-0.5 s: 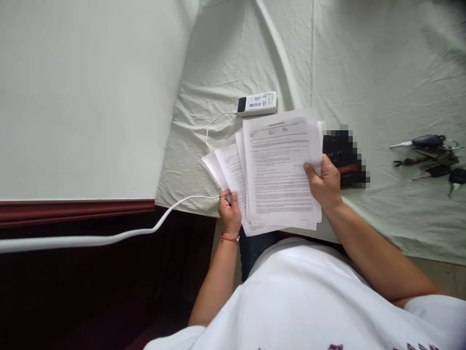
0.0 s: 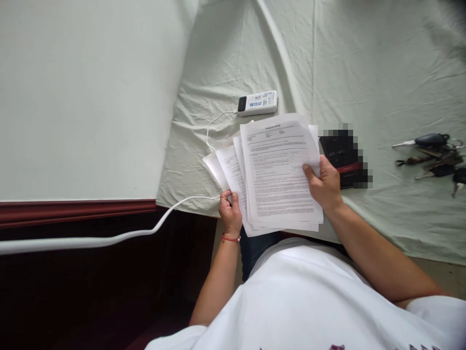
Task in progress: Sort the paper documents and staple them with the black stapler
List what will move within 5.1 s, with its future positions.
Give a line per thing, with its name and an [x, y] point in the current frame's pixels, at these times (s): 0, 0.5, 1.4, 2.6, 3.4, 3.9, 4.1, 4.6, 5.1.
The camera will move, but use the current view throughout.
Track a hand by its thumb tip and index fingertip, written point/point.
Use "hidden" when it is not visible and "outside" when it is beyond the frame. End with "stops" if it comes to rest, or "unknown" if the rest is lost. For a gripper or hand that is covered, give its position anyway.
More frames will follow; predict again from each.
right hand: [303, 165]/[304, 162] [305, 163]/[307, 161] [304, 166]/[304, 162] [302, 167]/[302, 165] [303, 166]/[303, 165] [297, 171]/[298, 170] [295, 173]/[296, 170] [294, 172]/[296, 157] [298, 168]/[296, 165]

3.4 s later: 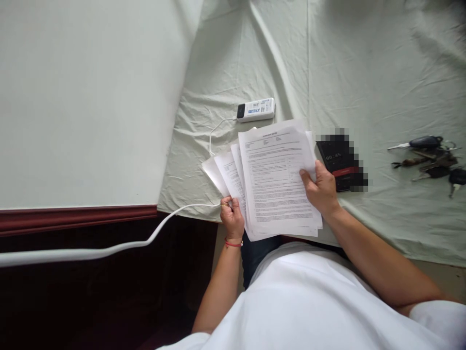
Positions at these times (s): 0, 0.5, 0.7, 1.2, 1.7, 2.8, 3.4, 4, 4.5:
left hand: [235, 198]/[233, 201] [235, 198]/[234, 200] [235, 198]/[234, 201] [241, 200]/[240, 201] [236, 202]/[239, 201] [237, 198]/[222, 190] [234, 201]/[234, 199] stops
right hand: [301, 170]/[301, 168] [296, 175]/[296, 173] [293, 177]/[295, 174] [293, 176]/[295, 161] [297, 172]/[295, 169] [306, 167]/[305, 159] [294, 175]/[290, 167] [289, 178]/[286, 169] [289, 177]/[288, 171]

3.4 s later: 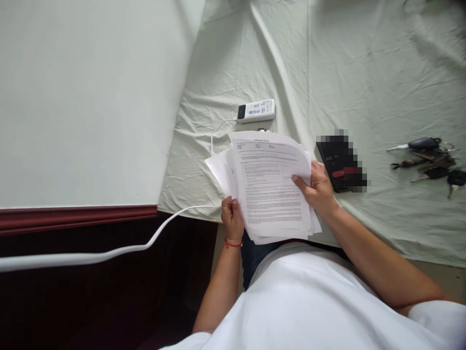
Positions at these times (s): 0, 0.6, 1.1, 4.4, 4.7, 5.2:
stack of printed paper documents: [267, 188] [269, 189] [270, 188] [270, 191] [272, 186] [276, 186]
left hand: [234, 201]/[234, 199] [235, 202]/[235, 199] [237, 202]/[237, 200] [235, 200]/[229, 189] [240, 199]/[231, 189] [243, 200]/[238, 188]

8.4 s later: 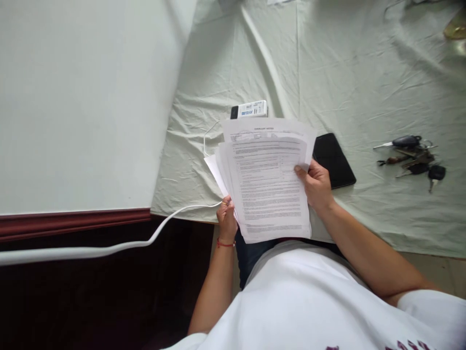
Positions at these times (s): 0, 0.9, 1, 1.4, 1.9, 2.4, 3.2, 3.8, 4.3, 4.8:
stack of printed paper documents: [267, 181] [266, 184] [266, 184] [267, 180] [267, 181] [265, 180] [261, 187] [261, 187] [261, 188] [269, 194]
right hand: [296, 165]/[293, 162] [297, 167]/[296, 167] [297, 166]/[296, 167] [297, 166]/[295, 164] [295, 165]/[295, 170] [298, 163]/[301, 176] [288, 171]/[300, 183] [291, 172]/[290, 166] [284, 180]/[284, 160] [282, 177]/[289, 156]

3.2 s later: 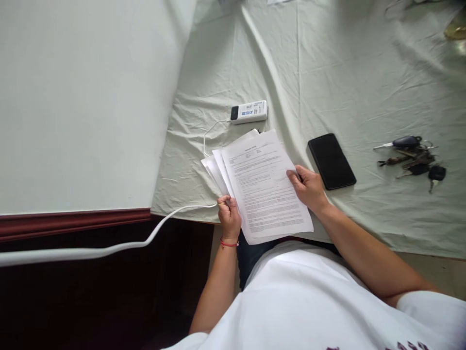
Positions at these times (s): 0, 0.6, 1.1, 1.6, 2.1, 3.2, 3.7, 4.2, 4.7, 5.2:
stack of printed paper documents: [261, 188] [261, 188] [261, 189] [269, 195] [259, 202] [275, 211] [274, 214] [273, 216] [275, 199] [277, 207]
left hand: [232, 198]/[230, 199] [239, 199]/[228, 194] [238, 198]/[217, 188] [239, 201]/[240, 197] [231, 211]/[233, 199] [242, 224]/[245, 212] unknown
right hand: [288, 172]/[300, 183] [291, 172]/[290, 166] [284, 180]/[284, 160] [282, 178]/[289, 156] [275, 192]/[272, 185] [285, 205]/[278, 194] unknown

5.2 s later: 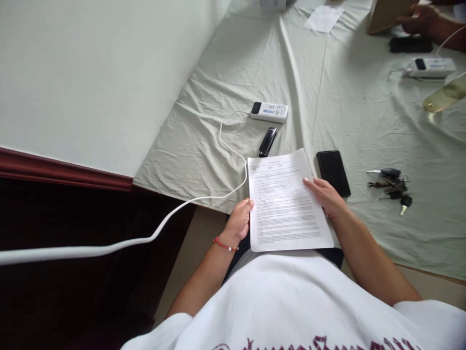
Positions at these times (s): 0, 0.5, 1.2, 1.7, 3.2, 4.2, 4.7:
stack of printed paper documents: [286, 201] [285, 194] [283, 195] [283, 199] [274, 193] stops
left hand: [260, 200]/[259, 204] [259, 195]/[256, 201] [259, 194]/[257, 201] [259, 194]/[259, 201] [246, 195]/[250, 200] stops
right hand: [301, 179]/[298, 185] [302, 176]/[299, 179] [254, 125]/[262, 116] [254, 134]/[252, 128] [318, 177]/[342, 169] [344, 183]/[338, 180] [333, 182]/[331, 176]

